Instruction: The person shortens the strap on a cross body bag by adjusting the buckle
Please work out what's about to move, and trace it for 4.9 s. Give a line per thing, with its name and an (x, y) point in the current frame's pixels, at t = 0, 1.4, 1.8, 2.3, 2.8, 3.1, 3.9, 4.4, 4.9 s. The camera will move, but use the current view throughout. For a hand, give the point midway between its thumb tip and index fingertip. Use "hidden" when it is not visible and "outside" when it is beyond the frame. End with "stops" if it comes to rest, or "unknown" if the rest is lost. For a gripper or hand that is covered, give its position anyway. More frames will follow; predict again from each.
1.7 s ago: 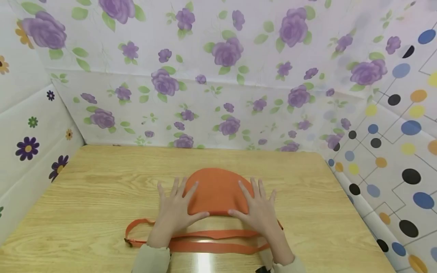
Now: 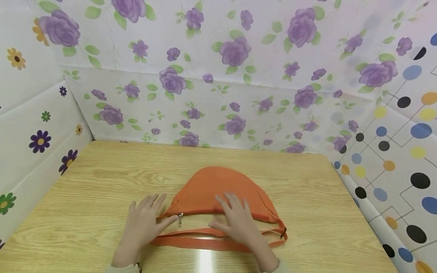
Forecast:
left hand: (171, 204) (144, 235) (137, 242) (138, 240) (148, 235) (155, 232) (179, 223) (187, 220) (190, 219)
right hand: (210, 207) (190, 226) (190, 233) (190, 237) (188, 234) (185, 234) (187, 227) (194, 218) (196, 218)

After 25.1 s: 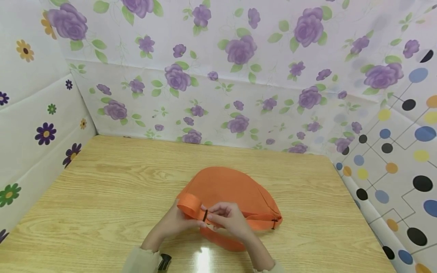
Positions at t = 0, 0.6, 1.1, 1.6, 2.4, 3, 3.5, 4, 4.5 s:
right hand: (205, 214) (214, 215) (216, 214) (215, 213) (209, 212) (211, 212) (217, 214) stops

